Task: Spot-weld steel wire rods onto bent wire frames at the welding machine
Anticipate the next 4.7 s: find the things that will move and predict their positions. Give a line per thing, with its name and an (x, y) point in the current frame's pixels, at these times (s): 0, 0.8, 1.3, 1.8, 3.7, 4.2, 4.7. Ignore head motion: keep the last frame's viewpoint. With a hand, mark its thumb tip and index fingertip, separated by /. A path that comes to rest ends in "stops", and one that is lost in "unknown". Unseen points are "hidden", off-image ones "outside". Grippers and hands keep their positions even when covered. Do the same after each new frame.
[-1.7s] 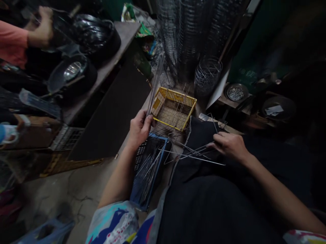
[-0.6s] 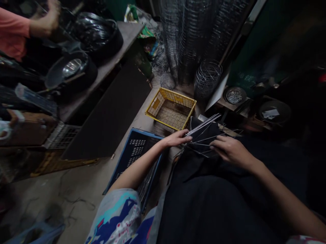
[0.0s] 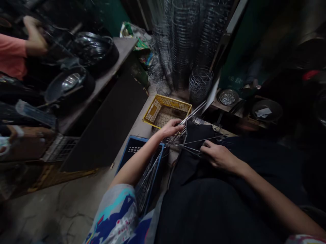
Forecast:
bundle of bent wire frames: (190, 118) (172, 109) (174, 115) (173, 114) hidden (175, 95) (176, 61)
tangle of loose bent wire frames: (196, 144) (180, 136) (184, 136) (183, 138) (170, 118) (178, 113) (186, 113)
left hand: (186, 126)/(182, 129) (167, 118)/(165, 119) (165, 123)/(163, 123) (164, 123)/(162, 123) unknown
right hand: (207, 157)/(204, 158) (184, 128)/(184, 129) (171, 147)/(176, 141) (196, 133)/(191, 133) (181, 117)/(177, 112) (196, 111)/(198, 115) unknown

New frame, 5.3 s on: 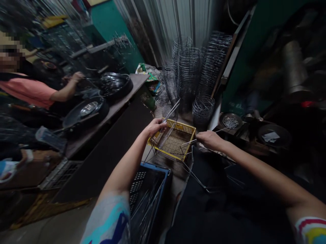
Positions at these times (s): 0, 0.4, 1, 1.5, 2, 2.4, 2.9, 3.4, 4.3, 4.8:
bundle of bent wire frames: (169, 117) (166, 126) (158, 133) (153, 138) (154, 138) (153, 137) (148, 131) (168, 126) (169, 124) (158, 118)
tangle of loose bent wire frames: (199, 140) (192, 146) (200, 151) (199, 151) (204, 121) (208, 115) (193, 121) (177, 132) (181, 136) (175, 141)
left hand: (169, 124)/(166, 125) (167, 131)/(164, 133) (157, 136)/(156, 140) (154, 146)/(152, 148) (154, 149)/(152, 151) (154, 149)/(153, 150) (150, 140)/(148, 143) (164, 137)/(162, 139) (166, 136)/(164, 138) (156, 134)/(154, 137)
right hand: (199, 140)/(199, 142) (198, 144)/(200, 145) (198, 152)/(200, 153) (198, 152)/(199, 153) (214, 114)/(215, 118) (220, 106)/(221, 111) (209, 112)/(211, 117) (185, 123)/(189, 126) (204, 120)/(201, 121) (203, 126)/(199, 128)

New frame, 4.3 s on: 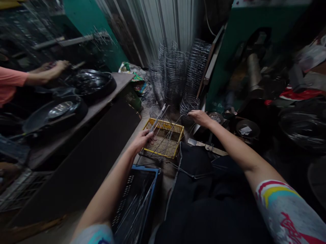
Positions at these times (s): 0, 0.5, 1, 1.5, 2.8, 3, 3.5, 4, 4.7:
bundle of bent wire frames: (158, 121) (148, 115) (143, 117) (100, 117) (203, 148) (210, 158) (207, 165) (197, 169) (200, 169)
tangle of loose bent wire frames: (171, 132) (164, 137) (164, 144) (166, 144) (205, 168) hidden hidden hidden hidden
left hand: (156, 132)/(153, 135) (145, 130)/(143, 134) (141, 132)/(139, 137) (104, 125)/(104, 129) (195, 157)/(193, 158) (198, 167)/(199, 167) (199, 169)/(200, 162) (180, 180)/(181, 170) (189, 179)/(186, 175)
right hand: (191, 117)/(188, 118) (190, 122)/(187, 124) (193, 125)/(188, 126) (203, 128)/(196, 129) (217, 165)/(214, 172) (208, 160)/(209, 160) (212, 159)/(210, 162) (210, 156)/(212, 158) (206, 171)/(208, 171)

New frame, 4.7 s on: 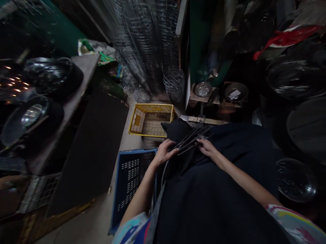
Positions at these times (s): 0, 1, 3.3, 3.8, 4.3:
bundle of bent wire frames: (188, 140) (191, 142) (195, 146) stops

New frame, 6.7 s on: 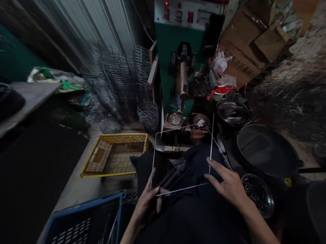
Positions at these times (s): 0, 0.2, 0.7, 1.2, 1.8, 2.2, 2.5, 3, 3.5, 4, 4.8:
rectangular bent wire frame: (184, 158) (184, 157) (187, 154) (184, 153) (190, 155) (185, 151) (186, 150) (187, 150) (187, 148) (187, 146) (186, 144)
straight steel wire rod: (211, 144) (214, 143) (202, 148) (198, 147) (184, 150) (185, 147) (185, 146) (186, 145) (186, 144) (186, 143) (186, 140)
left hand: (156, 188)/(150, 173) (157, 188)/(150, 172) (159, 182)/(151, 167) (156, 181)/(148, 166) (163, 183)/(155, 167) (158, 182)/(151, 165) (159, 181)/(151, 164) (161, 181)/(154, 163) (161, 179)/(153, 162) (160, 177)/(153, 161) (163, 176)/(154, 159)
right hand: (209, 176)/(208, 161) (211, 178)/(209, 162) (204, 175)/(200, 161) (201, 173)/(196, 160) (190, 184)/(184, 168) (191, 185)/(185, 169) (192, 184)/(184, 169) (193, 184)/(186, 169) (194, 181)/(186, 167) (193, 180)/(186, 166) (192, 179)/(186, 164)

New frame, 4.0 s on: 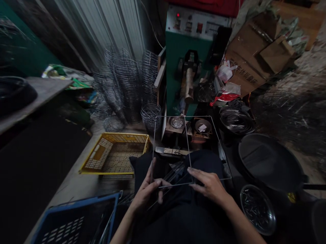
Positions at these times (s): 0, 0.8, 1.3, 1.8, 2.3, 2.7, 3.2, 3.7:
rectangular bent wire frame: (188, 150) (188, 147) (189, 148) (188, 144) (184, 103) (182, 101) stops
straight steel wire rod: (188, 147) (188, 144) (189, 144) (188, 142) (183, 101) (181, 99) stops
left hand: (160, 179)/(154, 162) (163, 179)/(155, 160) (163, 179)/(154, 161) (162, 174)/(156, 157) (166, 121)/(161, 112) (164, 116)/(159, 109) stops
right hand: (193, 185)/(187, 170) (192, 184)/(187, 168) (193, 184)/(187, 168) (192, 177)/(186, 164) (189, 121)/(189, 113) (188, 116)/(188, 110) (189, 115)/(189, 111) (206, 106)/(204, 109)

